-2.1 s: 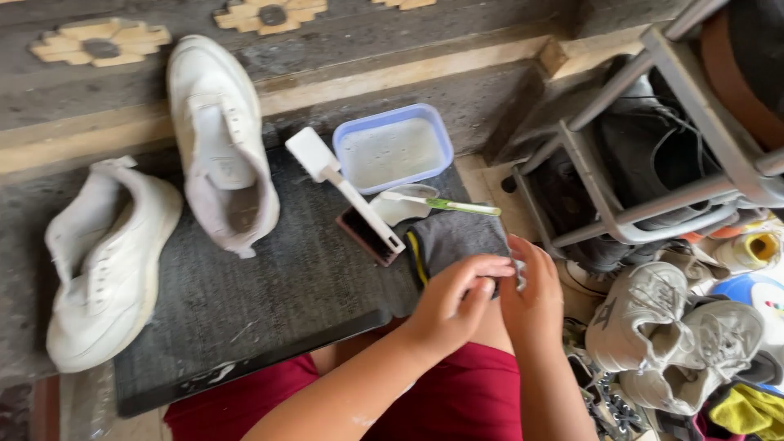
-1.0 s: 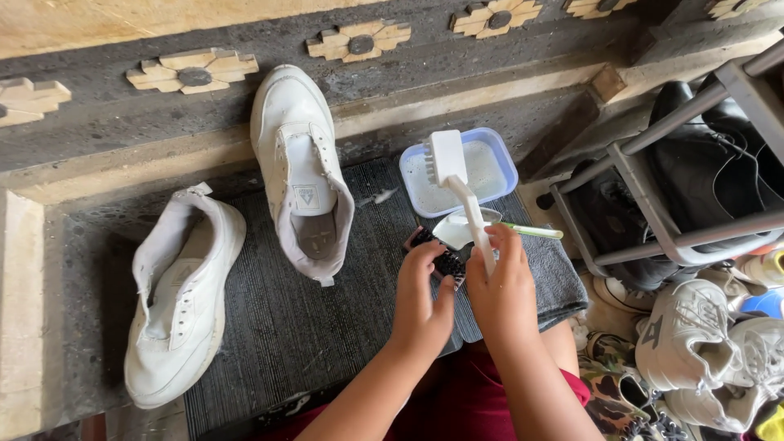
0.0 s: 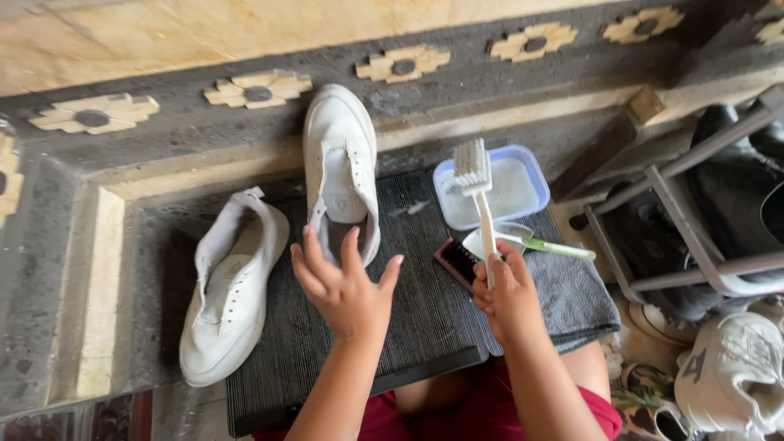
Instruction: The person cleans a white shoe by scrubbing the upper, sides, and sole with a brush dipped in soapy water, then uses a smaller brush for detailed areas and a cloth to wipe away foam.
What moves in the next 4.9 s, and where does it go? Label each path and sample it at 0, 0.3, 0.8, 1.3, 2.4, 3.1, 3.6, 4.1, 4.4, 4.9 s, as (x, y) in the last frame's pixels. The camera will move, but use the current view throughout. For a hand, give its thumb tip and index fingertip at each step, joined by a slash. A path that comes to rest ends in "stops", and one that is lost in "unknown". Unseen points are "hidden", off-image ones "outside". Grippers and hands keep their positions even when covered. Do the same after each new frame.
white laceless sneaker: (342, 175) (318, 185) (307, 203) (271, 207) (267, 208) (272, 209) (274, 207) (269, 218) (274, 214) (273, 222)
white long-handled scrub brush: (481, 206) (451, 188) (301, 190) (311, 220) (276, 200) (307, 245) (341, 310) (324, 278) (348, 331) (361, 310)
left hand: (392, 263)/(355, 235) (345, 262)/(327, 269) (352, 262)/(333, 263) (325, 272)/(330, 254) (330, 264)/(330, 251) (326, 264)/(324, 253) (330, 260)/(324, 247) (320, 264)/(317, 256) (321, 265)/(317, 257) (342, 283)/(339, 268)
right hand: (495, 258)/(489, 244) (474, 254)/(477, 228) (388, 252)/(366, 210) (389, 280)/(383, 237) (373, 239)/(362, 198) (382, 276)/(375, 239) (399, 346)/(394, 313) (388, 303)/(382, 266) (405, 356)/(397, 321) (400, 344)/(403, 301)

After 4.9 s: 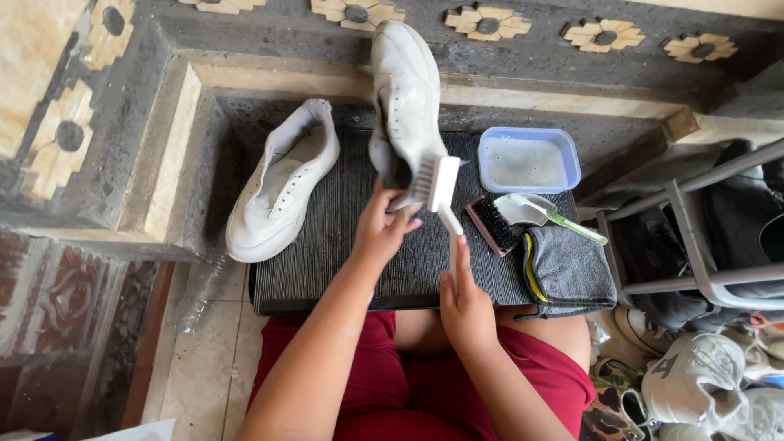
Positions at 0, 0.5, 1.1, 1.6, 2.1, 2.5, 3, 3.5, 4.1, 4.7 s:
white laceless sneaker: (407, 113) (432, 100) (434, 105) (445, 99) (443, 99) (438, 100) (430, 103) (430, 103) (423, 117) (423, 117)
white long-handled scrub brush: (448, 218) (459, 228) (454, 228) (447, 236) (445, 231) (457, 207) (466, 188) (475, 227) (512, 202) (539, 214)
left hand: (410, 208)/(412, 193) (421, 199)/(429, 185) (408, 194)/(412, 183) (417, 191)/(425, 186) (412, 189)/(426, 177) (414, 191)/(423, 178) (411, 187)/(416, 172) (399, 185)/(404, 184) (449, 209)/(423, 179) (532, 253)/(531, 220)
right hand: (445, 277)/(460, 238) (454, 288)/(474, 248) (429, 291)/(443, 243) (419, 295)/(457, 255) (423, 296)/(454, 252) (433, 268)/(465, 227) (452, 244)/(478, 204) (462, 286)/(486, 250) (491, 270)/(524, 231) (540, 276)/(541, 225)

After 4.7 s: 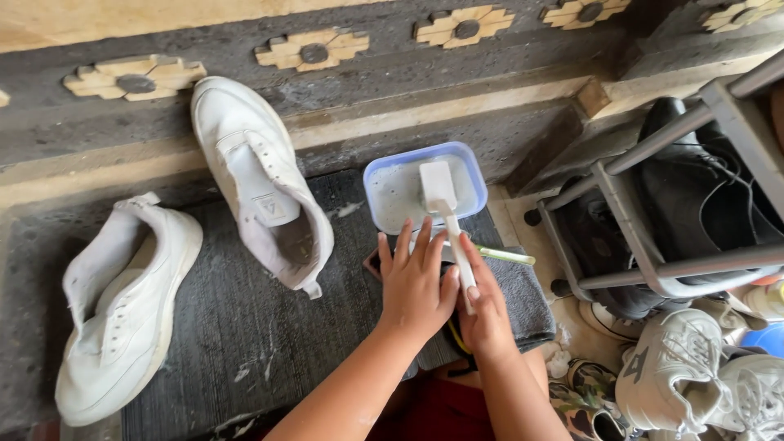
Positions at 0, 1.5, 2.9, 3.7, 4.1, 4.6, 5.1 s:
white laceless sneaker: (262, 184) (262, 184) (290, 195) (291, 208) (273, 215) (278, 216) (285, 219)
white long-handled scrub brush: (451, 225) (438, 212) (316, 158) (375, 181) (370, 246) (352, 161) (302, 207)
left hand: (455, 268)/(446, 233) (398, 300)/(409, 293) (366, 268)/(360, 252) (359, 280)/(334, 261) (296, 284)/(245, 268) (333, 273)/(273, 246) (351, 283)/(315, 248)
right hand: (463, 295)/(458, 235) (465, 256)/(451, 240) (354, 220)/(349, 176) (413, 253)/(413, 211) (388, 312)/(394, 269) (380, 221)/(381, 179) (339, 268)/(332, 217)

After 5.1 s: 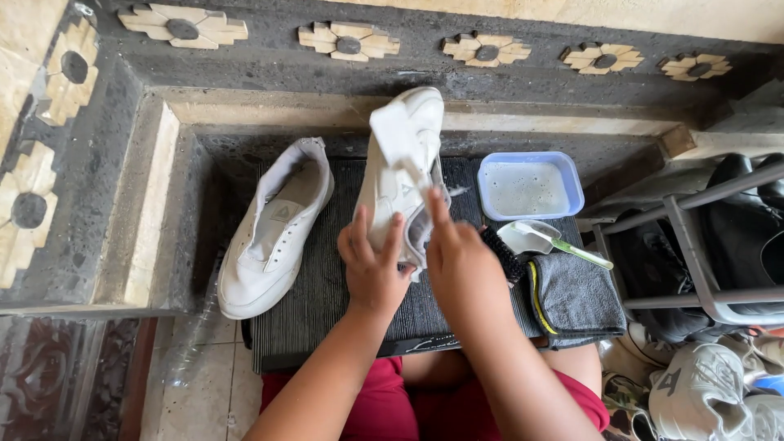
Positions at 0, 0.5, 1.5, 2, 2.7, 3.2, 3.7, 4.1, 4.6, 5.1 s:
white laceless sneaker: (401, 181) (404, 180) (428, 180) (433, 179) (431, 175) (428, 178) (426, 178) (430, 178) (431, 178) (391, 177)
white long-handled scrub brush: (415, 174) (417, 217) (422, 249) (466, 214) (435, 277) (460, 236) (462, 235) (443, 295) (429, 290) (389, 308)
left hand: (412, 261)/(401, 217) (422, 266)/(405, 224) (419, 253)/(383, 220) (420, 243)/(400, 198) (417, 245)/(398, 200) (415, 245)/(398, 201) (407, 239)/(398, 197) (412, 244)/(397, 203) (402, 249)/(395, 203) (364, 222)/(374, 217)
right hand: (437, 235)/(438, 189) (436, 296)/(436, 255) (418, 320)/(420, 292) (460, 275)/(483, 230) (417, 341)/(449, 291) (454, 300)/(480, 248) (455, 296)/(476, 250) (437, 355)/(458, 311) (430, 357)/(434, 320) (426, 368)/(400, 338)

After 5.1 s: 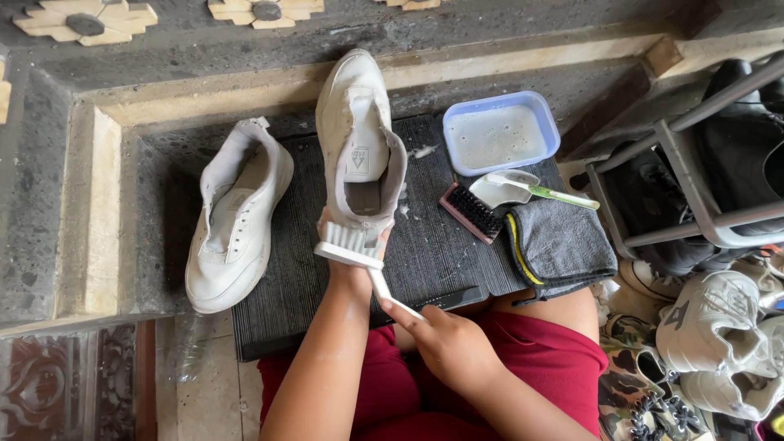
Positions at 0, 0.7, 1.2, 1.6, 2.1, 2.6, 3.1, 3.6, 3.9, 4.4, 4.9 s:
white laceless sneaker: (360, 145) (365, 141) (367, 140) (349, 138) (347, 134) (340, 136) (388, 144) (418, 131) (415, 136) (417, 128) (410, 127)
white long-handled scrub brush: (377, 277) (401, 269) (399, 266) (428, 252) (389, 252) (397, 239) (495, 218) (504, 187) (491, 183) (475, 180) (494, 174)
left hand: (339, 195)/(350, 188) (328, 191)/(359, 189) (330, 187)/(362, 174) (325, 182)/(367, 171) (339, 186)/(385, 172) (338, 190)/(373, 184) (371, 206)/(422, 183) (407, 185)/(447, 180) (399, 171)/(446, 169) (404, 171)/(448, 165) (371, 177)/(429, 171)
right hand: (423, 330)/(391, 305) (451, 311)/(413, 292) (453, 305)/(416, 285) (453, 311)/(448, 265) (410, 305)/(415, 269) (420, 293)/(423, 258) (495, 276)/(497, 239) (519, 263)/(512, 214) (495, 231)/(494, 196) (478, 227)/(502, 199) (507, 226)/(508, 192)

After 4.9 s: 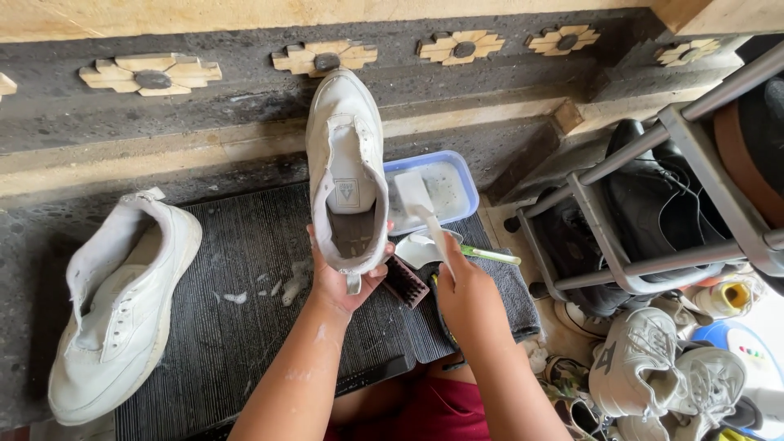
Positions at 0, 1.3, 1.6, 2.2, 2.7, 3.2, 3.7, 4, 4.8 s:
white long-handled scrub brush: (430, 220) (423, 221) (422, 220) (444, 216) (441, 217) (445, 218) (437, 218) (451, 211) (457, 211)
left hand: (309, 226)/(368, 218) (311, 222)/(370, 215) (312, 222)/(371, 213) (320, 218)/(374, 212) stops
right hand: (445, 271)/(445, 237) (451, 265)/(446, 232) (453, 265)/(448, 232) (463, 261)/(460, 231) (468, 259)/(464, 226) (466, 259)/(460, 228) (466, 259)/(459, 228) (474, 256)/(470, 225) (475, 253)/(477, 225)

